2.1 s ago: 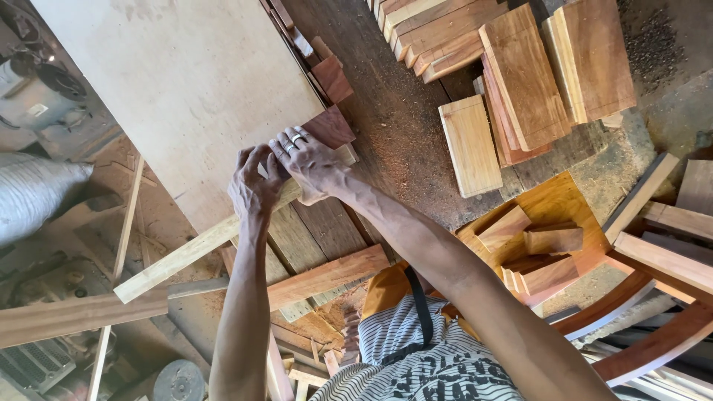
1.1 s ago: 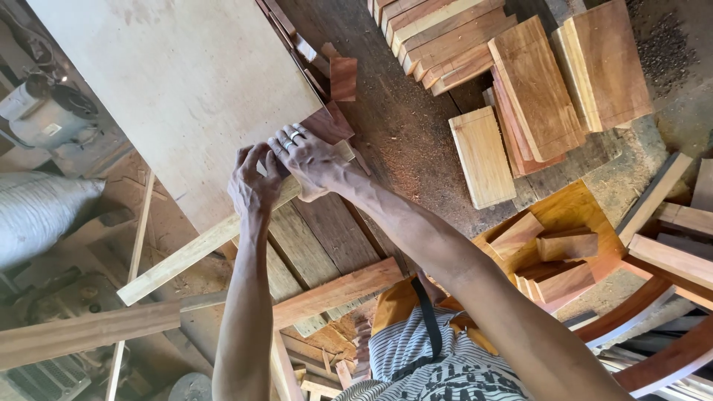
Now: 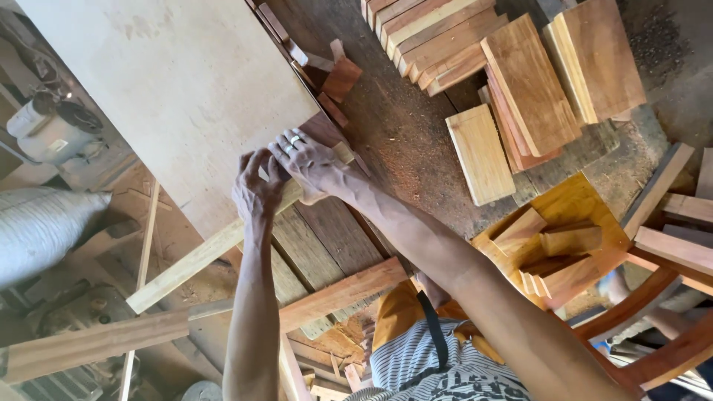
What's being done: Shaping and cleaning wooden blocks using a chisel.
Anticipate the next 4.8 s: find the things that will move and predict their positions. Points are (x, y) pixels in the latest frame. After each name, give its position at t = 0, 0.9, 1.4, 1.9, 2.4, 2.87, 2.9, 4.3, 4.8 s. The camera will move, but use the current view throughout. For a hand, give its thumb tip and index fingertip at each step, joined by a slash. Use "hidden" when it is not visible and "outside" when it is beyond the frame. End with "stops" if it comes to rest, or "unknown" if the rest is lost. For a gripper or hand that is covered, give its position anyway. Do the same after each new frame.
reddish-brown wooden block: (303, 145) (318, 168) (316, 158) (254, 182) (306, 170) (323, 157) (322, 156) (311, 152) (308, 153)
plywood sled with wooden fence: (185, 98) (198, 108) (221, 98) (221, 98) (221, 98) (222, 102) (222, 100) (200, 101) (191, 99)
left hand: (272, 160)/(268, 152) (298, 185)/(285, 165) (292, 179)/(280, 165) (273, 177)/(267, 156) (289, 186)/(273, 168) (295, 181)/(283, 156) (295, 181)/(282, 156) (284, 180)/(268, 157) (278, 176)/(269, 161)
right hand: (306, 189)/(273, 141) (322, 217)/(292, 162) (313, 219)/(282, 163) (308, 222)/(300, 182) (310, 221)/(299, 166) (319, 212)/(290, 153) (319, 212)/(289, 152) (308, 211)/(278, 152) (306, 206)/(276, 153)

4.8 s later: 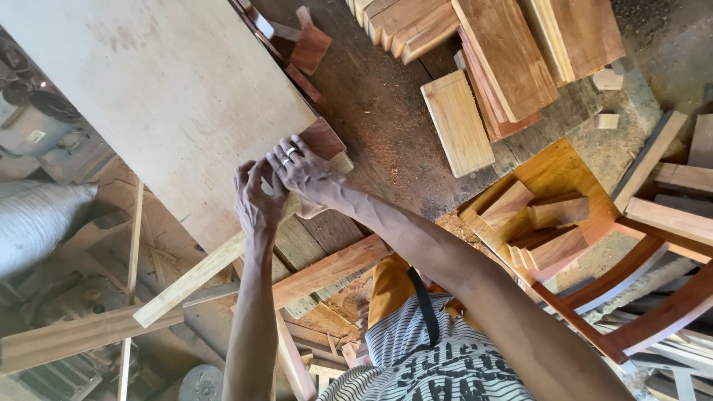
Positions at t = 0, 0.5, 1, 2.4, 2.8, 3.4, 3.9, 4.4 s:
reddish-brown wooden block: (304, 150) (303, 152) (302, 152) (291, 142) (282, 155) (292, 157) (291, 175) (444, 252)
plywood sled with wooden fence: (180, 102) (179, 101) (176, 100) (131, 60) (128, 72) (146, 82) (140, 125) (140, 125)
left hand: (275, 174)/(265, 160) (272, 169)/(266, 156) (271, 165)/(266, 154) (268, 153)/(264, 143) (265, 163)/(260, 152) (272, 175)/(264, 164) (269, 204)/(259, 193) (407, 255)/(401, 220)
right hand: (303, 203)/(272, 151) (305, 206)/(274, 149) (301, 207)/(273, 148) (298, 195)/(270, 136) (289, 204)/(268, 148) (303, 212)/(272, 160) (297, 233)/(260, 187) (448, 226)/(420, 228)

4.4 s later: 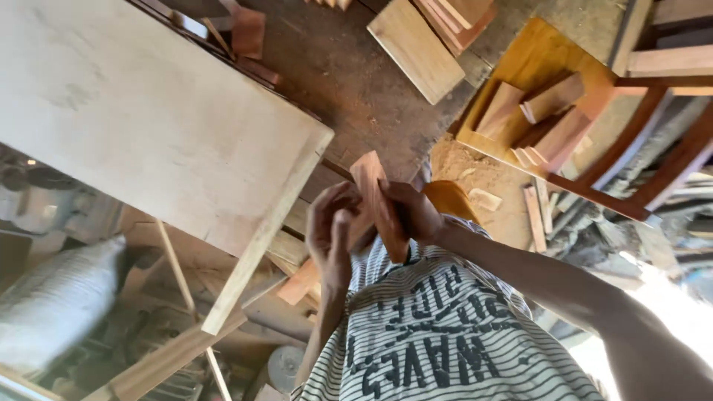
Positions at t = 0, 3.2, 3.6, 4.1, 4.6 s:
reddish-brown wooden block: (380, 206) outside stops
pale yellow wooden block: (416, 50) (416, 50) (416, 50) outside outside

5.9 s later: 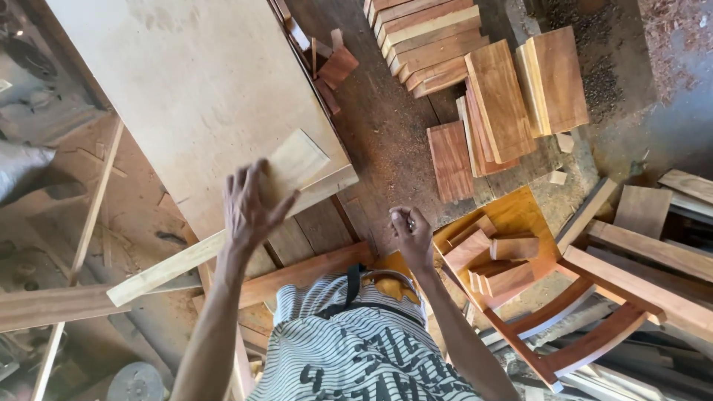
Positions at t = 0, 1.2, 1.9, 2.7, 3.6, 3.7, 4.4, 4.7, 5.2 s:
pale yellow wooden block: (284, 170) (296, 158) (289, 158) stops
left hand: (298, 199)/(268, 166) (276, 165)/(268, 145) (272, 164)/(268, 144) stops
right hand: (394, 214)/(390, 214) (273, 176)/(270, 147) (358, 175)/(355, 170) (340, 153)/(341, 157) stops

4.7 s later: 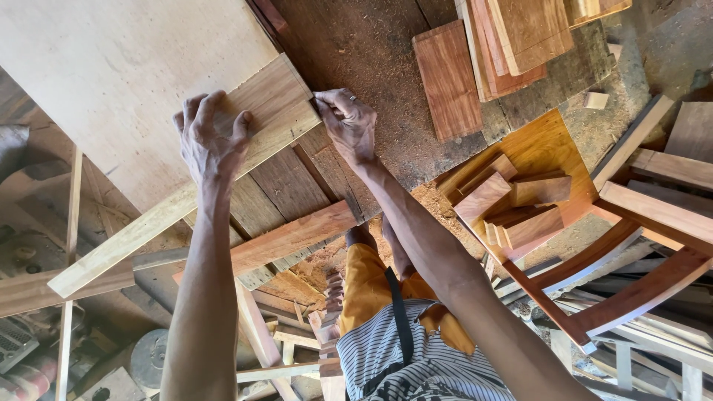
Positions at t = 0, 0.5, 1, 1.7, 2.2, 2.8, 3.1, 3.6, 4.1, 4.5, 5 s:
pale yellow wooden block: (255, 108) (256, 108) (255, 102) (248, 105) (235, 98) (236, 93) (225, 80) (238, 74) (263, 100) (249, 98) (222, 114)
plywood sled with wooden fence: (130, 59) (130, 59) (130, 59) (86, 46) (54, 44) (31, 41) (4, 29) (38, 26) (32, 35) (38, 94) (38, 94)
left hand: (246, 120)/(222, 96) (246, 120)/(222, 96) (276, 130)/(225, 84) (283, 149)/(223, 82) (273, 148)/(213, 79) (272, 140)/(214, 70) (265, 131)/(205, 58) (276, 123)/(218, 51) (299, 144)/(244, 82) (242, 105)/(232, 95) (219, 135)/(201, 135)
right hand: (318, 98)/(319, 99) (319, 97)/(318, 98) (331, 98)/(326, 91) (367, 174)/(372, 157) (365, 184)/(369, 167) (376, 199)/(379, 181) (377, 204)/(379, 186) (381, 191)/(383, 175) (377, 169)/(381, 155) stops

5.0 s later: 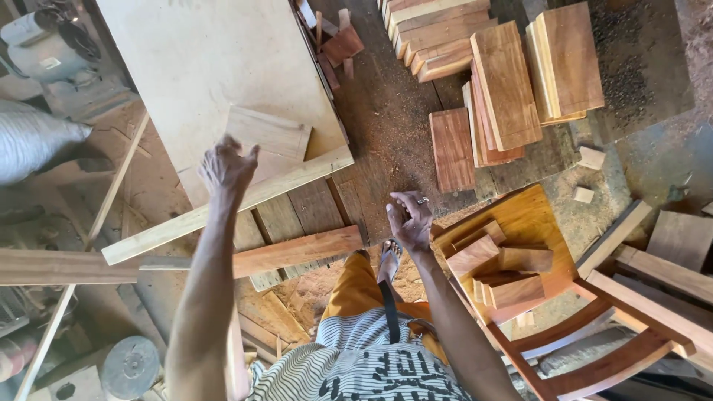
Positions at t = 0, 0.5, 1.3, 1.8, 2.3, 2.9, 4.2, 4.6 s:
pale yellow wooden block: (267, 136) (290, 148) (295, 140) (299, 136) (299, 136) (297, 139) (301, 130) (299, 129)
left hand: (261, 151)/(244, 148) (290, 162)/(272, 132) (294, 157)/(267, 127) (297, 154)/(269, 124) (293, 155)/(267, 126) (286, 152)/(272, 126) (310, 171)/(283, 114) (307, 172)/(282, 113)
right hand: (390, 203)/(393, 192) (387, 184)/(386, 178) (347, 140)/(345, 133) (351, 138)/(348, 133) (350, 141)/(348, 136) (348, 141)/(346, 137) (391, 187)/(394, 176) (385, 202)/(393, 188)

